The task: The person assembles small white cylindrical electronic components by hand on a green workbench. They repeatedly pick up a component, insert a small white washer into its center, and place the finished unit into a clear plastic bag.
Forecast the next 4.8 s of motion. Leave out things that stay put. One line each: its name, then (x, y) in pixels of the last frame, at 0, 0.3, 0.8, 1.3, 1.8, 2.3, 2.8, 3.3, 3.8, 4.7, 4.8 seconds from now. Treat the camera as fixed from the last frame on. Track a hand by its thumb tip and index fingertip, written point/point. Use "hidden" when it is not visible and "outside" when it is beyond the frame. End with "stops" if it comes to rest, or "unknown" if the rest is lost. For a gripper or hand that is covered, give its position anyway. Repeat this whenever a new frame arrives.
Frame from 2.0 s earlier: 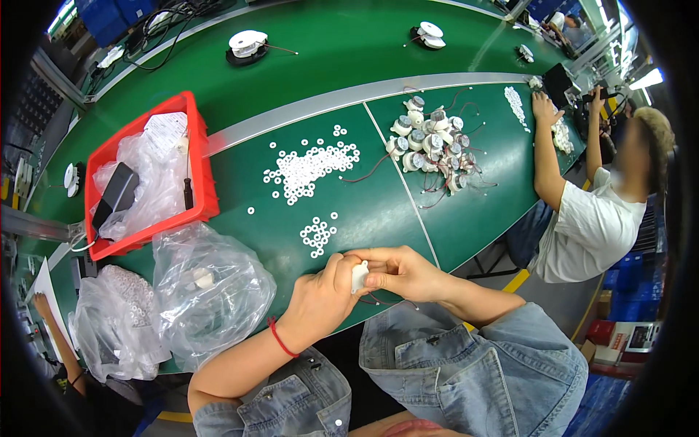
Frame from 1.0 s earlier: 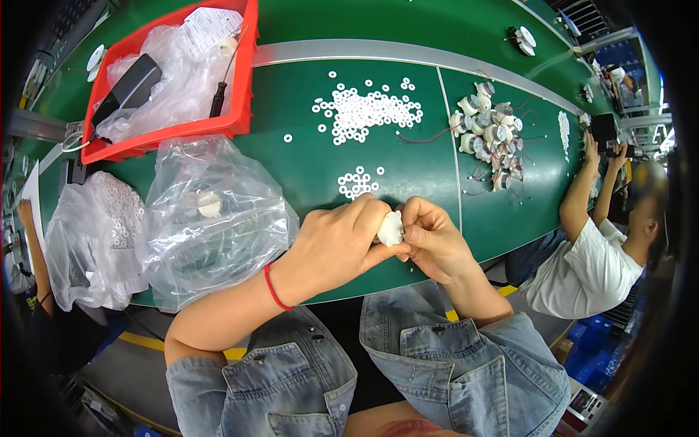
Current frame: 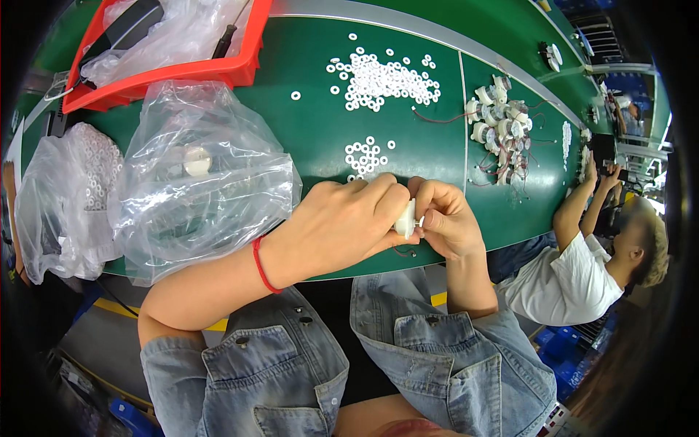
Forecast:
white and silver geared motor with wires: (405, 219) (406, 222) (411, 232) (412, 235) (409, 247) (405, 258) (400, 257) (400, 238) (395, 226) (406, 210) (402, 211)
small white washer: (422, 222) (420, 229) (425, 237) (427, 238) (419, 249) (413, 261) (411, 261) (411, 250) (406, 239) (409, 233) (403, 235)
left hand: (406, 238)/(385, 206) (403, 241)/(383, 211) (405, 246)/(388, 217) (402, 248)/(388, 218) (397, 258)/(384, 228) (396, 268)/(379, 241) (398, 270)/(388, 236) (412, 272)/(405, 222) (409, 257)/(405, 211) (400, 248)/(427, 170) (403, 248)/(426, 169)
right hand: (425, 219)/(420, 219) (419, 229)/(419, 219) (418, 237)/(419, 208) (419, 242)/(419, 208) (412, 251)/(394, 212) (408, 261)/(397, 236) (406, 263)/(407, 238) (419, 237)/(416, 219) (419, 216)/(408, 213) (397, 233)/(421, 187) (395, 232)/(420, 189)

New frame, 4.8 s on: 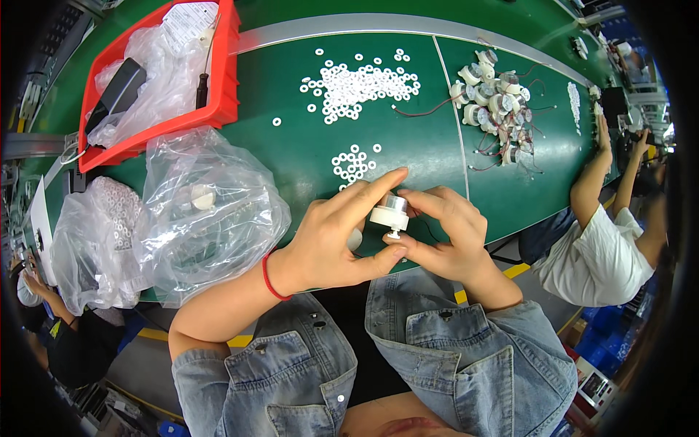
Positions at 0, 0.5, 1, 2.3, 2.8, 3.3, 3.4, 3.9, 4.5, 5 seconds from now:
white and silver geared motor with wires: (391, 213) (392, 230) (389, 242) (384, 233) (380, 242) (377, 247) (376, 245) (427, 170) (530, 106) (523, 108)
small white washer: (394, 236) (402, 249) hidden hidden hidden hidden hidden hidden hidden hidden
white and silver geared motor with wires: (353, 239) (353, 239) (353, 239) (353, 239) (353, 239) (353, 239) (353, 239) (353, 239) (368, 211) (394, 233)
left hand: (398, 249)/(405, 168) (398, 249)/(396, 203) (392, 252)/(390, 218) (392, 244)/(378, 211) (394, 255)/(375, 217) (395, 258)/(376, 223) (396, 253)/(377, 217) (383, 221)/(373, 151) (384, 225)/(396, 169) (404, 261)/(418, 195)
right hand: (392, 234)/(404, 189) (385, 278)/(402, 179) (361, 299)/(369, 193) (367, 293)/(359, 172) (357, 298)/(360, 187) (358, 305)/(357, 189) (355, 301)/(354, 185) (402, 189)/(426, 140) (516, 101)/(532, 99) (517, 112)/(537, 97)

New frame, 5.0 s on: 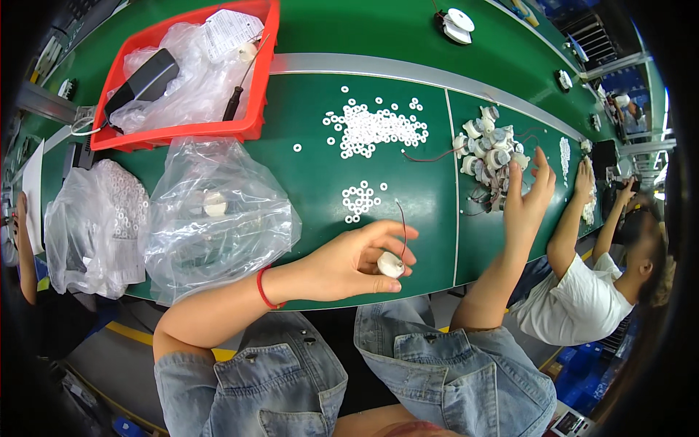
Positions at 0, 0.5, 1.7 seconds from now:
white and silver geared motor with wires: (390, 264) (394, 262) (385, 209)
left hand: (397, 290)/(415, 232) (400, 270)/(409, 210) (363, 197)/(396, 192)
right hand: (510, 164)/(530, 151) (391, 286)/(386, 247) (389, 271)/(402, 246)

